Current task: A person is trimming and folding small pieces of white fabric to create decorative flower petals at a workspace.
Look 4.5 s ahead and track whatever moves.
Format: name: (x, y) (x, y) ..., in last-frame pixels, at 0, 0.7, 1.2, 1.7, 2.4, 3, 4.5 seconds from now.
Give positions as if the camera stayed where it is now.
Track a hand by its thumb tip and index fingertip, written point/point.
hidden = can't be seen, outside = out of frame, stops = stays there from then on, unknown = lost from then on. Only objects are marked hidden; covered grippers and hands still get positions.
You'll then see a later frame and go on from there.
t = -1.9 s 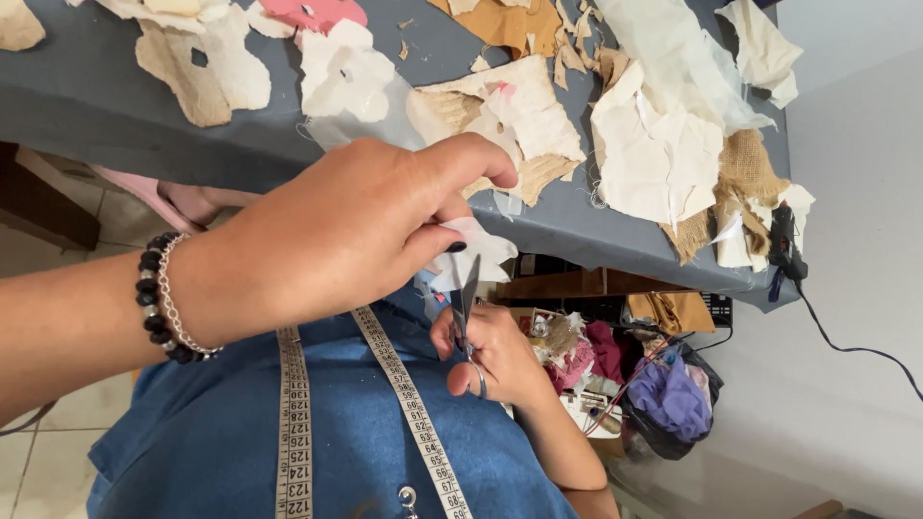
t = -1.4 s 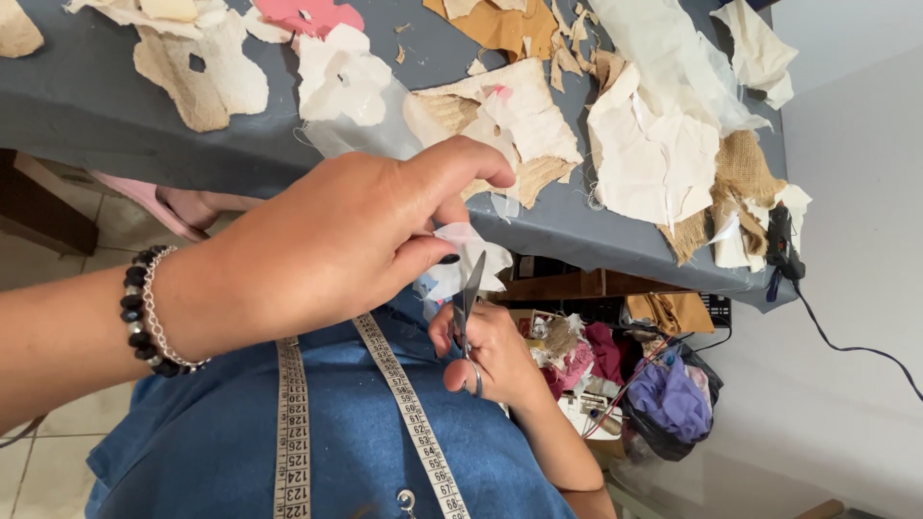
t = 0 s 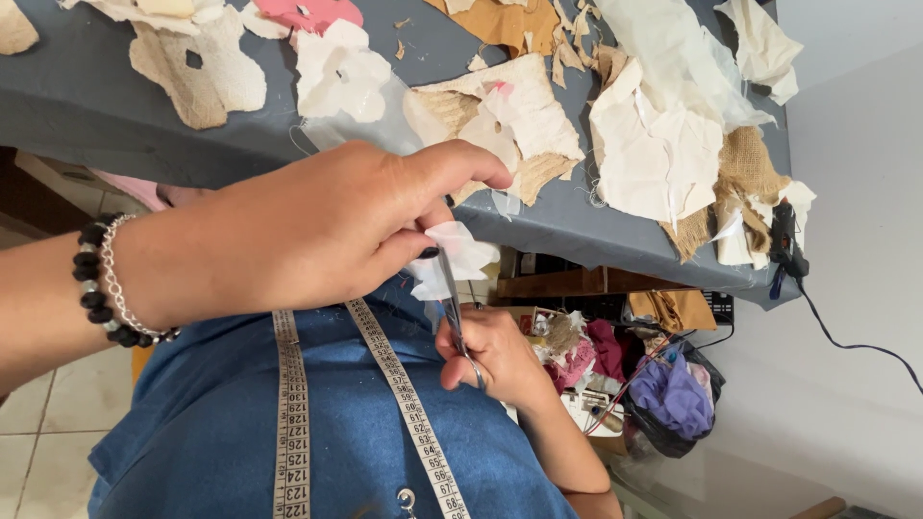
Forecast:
metal scissors: (453, 307) (458, 296) (462, 289) (460, 285) (557, 274) (563, 289) (474, 329)
sheer white fabric flower: (456, 259) (475, 234) (471, 229) (465, 222) (467, 280) (452, 283) (443, 280)
left hand: (429, 235)/(500, 182) (449, 250)/(446, 168) (445, 250)/(429, 171) (441, 250)/(427, 172) (451, 298)/(450, 227) (439, 292)/(437, 239) (423, 263)/(457, 221)
right hand: (449, 378)/(453, 355) (460, 373)/(436, 345) (457, 358)/(449, 341) (450, 352)/(448, 339) (482, 300)/(482, 277) (475, 303)/(485, 293) (472, 390)/(487, 369)

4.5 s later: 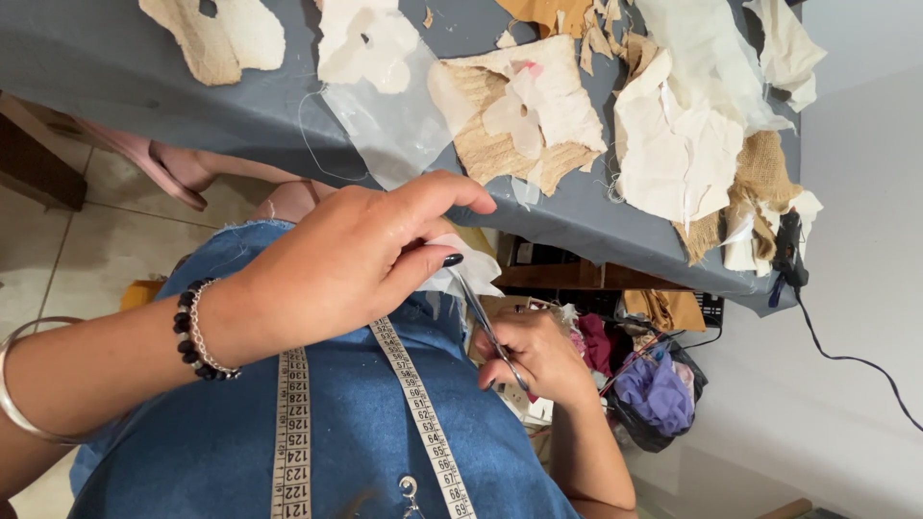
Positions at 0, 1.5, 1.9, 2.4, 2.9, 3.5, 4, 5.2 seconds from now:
metal scissors: (482, 317) (495, 308) (475, 300) (473, 296) (472, 294) (471, 294) (565, 299) (616, 283)
sheer white fabric flower: (463, 267) (461, 232) (480, 234) (478, 230) (479, 230) (477, 231) (477, 246) (528, 254)
left hand: (443, 248)/(482, 205) (423, 221)/(454, 178) (445, 225)/(465, 190) (442, 229)/(461, 194) (440, 233)/(465, 193) (440, 233)/(462, 194) (444, 241)/(462, 187) (494, 227)/(544, 170)
right hand: (477, 380)/(491, 359) (523, 392)/(506, 373) (498, 382)/(479, 372) (481, 370)/(472, 363) (482, 371)/(472, 362) (474, 370)/(470, 361) (539, 338)/(497, 330) (557, 266)/(554, 262)

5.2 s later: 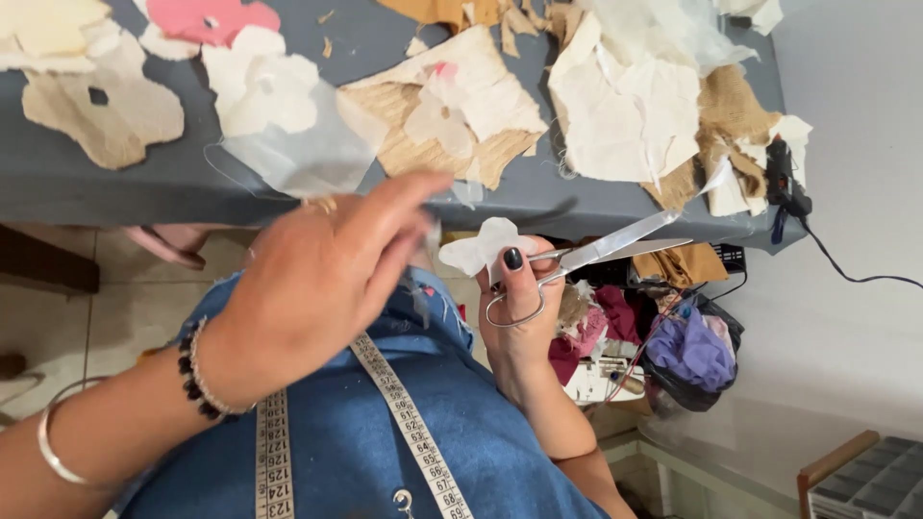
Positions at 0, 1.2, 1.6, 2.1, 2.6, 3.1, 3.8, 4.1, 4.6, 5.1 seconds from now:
metal scissors: (574, 259) (535, 266) (537, 274) (446, 283) (436, 266) (434, 266) (444, 262) (449, 264) (455, 276) (513, 293)
sheer white fabric flower: (483, 249) (431, 282) (418, 273) (397, 249) (400, 228) (382, 222) (371, 216) (371, 220) (377, 215) (406, 315)
left hand: (419, 236)/(444, 172) (416, 281)/(430, 234) (412, 284)/(413, 236) (415, 245)/(413, 220) (419, 238)/(407, 207) (412, 227)/(393, 199) (402, 236)/(396, 184) (402, 233)/(402, 181) (380, 244)/(410, 152) (403, 342)/(427, 282)
right hand: (511, 255)/(512, 251) (470, 282)/(460, 277) (455, 289)/(460, 285) (443, 376)/(406, 320) (416, 349)/(412, 328) (420, 348)/(422, 332) (432, 346)/(437, 331) (435, 349)/(448, 328) (443, 356)/(456, 333) (421, 316)/(424, 312)

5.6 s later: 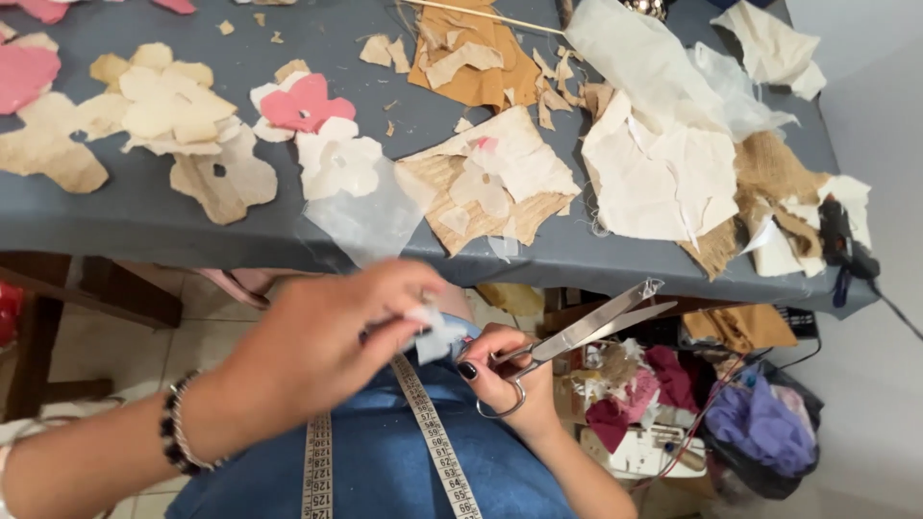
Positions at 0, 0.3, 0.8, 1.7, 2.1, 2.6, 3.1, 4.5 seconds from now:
metal scissors: (555, 346) (554, 343) (568, 346) (543, 345) (530, 344) (523, 333) (529, 330) (536, 335)
sheer white fabric flower: (436, 332) (498, 214) (494, 191) (499, 81) (387, 39) (367, 79) stops
sheer white fabric flower: (480, 182) hidden hidden (470, 121) (377, 83) (387, 100) stops
sheer white fabric square: (366, 216) (366, 216) (366, 216) (366, 216) (366, 216) (366, 216) (407, 258) (437, 352)
left hand: (417, 323)/(442, 296) (489, 198)/(478, 209) (491, 165)/(474, 180) (483, 65)/(474, 79) (370, 31)/(368, 38) (373, 44)/(362, 11) (385, 226)/(362, 249) (384, 373)/(417, 321)
right hand: (465, 362)/(467, 363) (464, 364)/(464, 364) (482, 367)/(479, 366) (463, 373)/(460, 371) (453, 371)/(452, 371) (444, 363)/(444, 363) (447, 361)/(438, 339) (459, 358)/(457, 355)

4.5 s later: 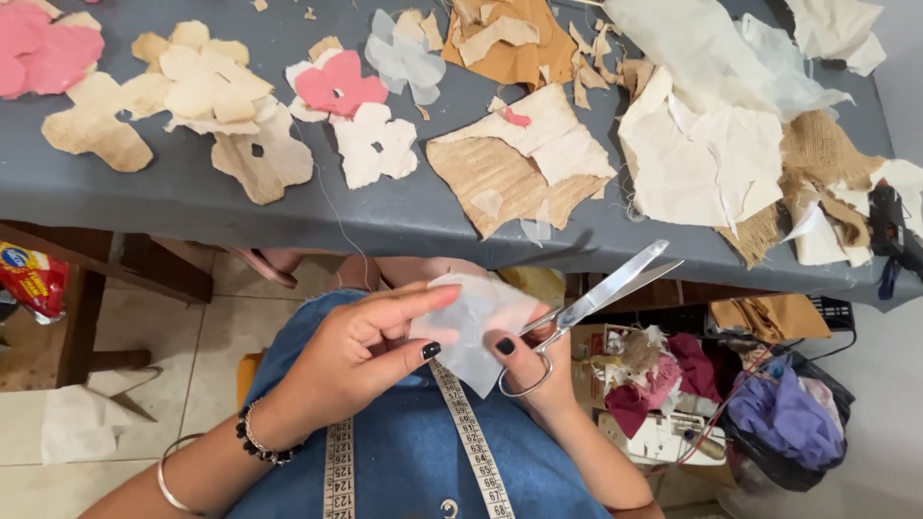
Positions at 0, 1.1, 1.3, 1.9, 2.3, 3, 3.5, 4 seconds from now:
metal scissors: (573, 314) (573, 332) (590, 337) (595, 327) (587, 325) stops
sheer white fabric flower: (399, 52) (399, 52) (399, 52) (424, 49) (422, 30) (423, 66) (427, 3) (464, 19)
sheer white fabric flower: (412, 71) (412, 71) (412, 71) (412, 71) (412, 71) (412, 71) (445, 35) (450, 69)
sheer white fabric square: (473, 329) (458, 347) (467, 347) (476, 339) (466, 338) (465, 335) (465, 336) (475, 315)
left hand: (422, 347)/(455, 297) (253, 342)/(227, 303) (382, 101)/(353, 128) (411, 39)/(420, 22) outside/(397, 5) (415, 10)/(385, 27) outside (441, 68)/(439, 66)
right hand: (495, 336)/(492, 332) (489, 357)/(480, 349) (500, 357)/(490, 355) (509, 345)/(498, 345) (497, 346)/(489, 347) (496, 343)/(488, 345) (491, 342)/(493, 344) (502, 325)/(499, 325)

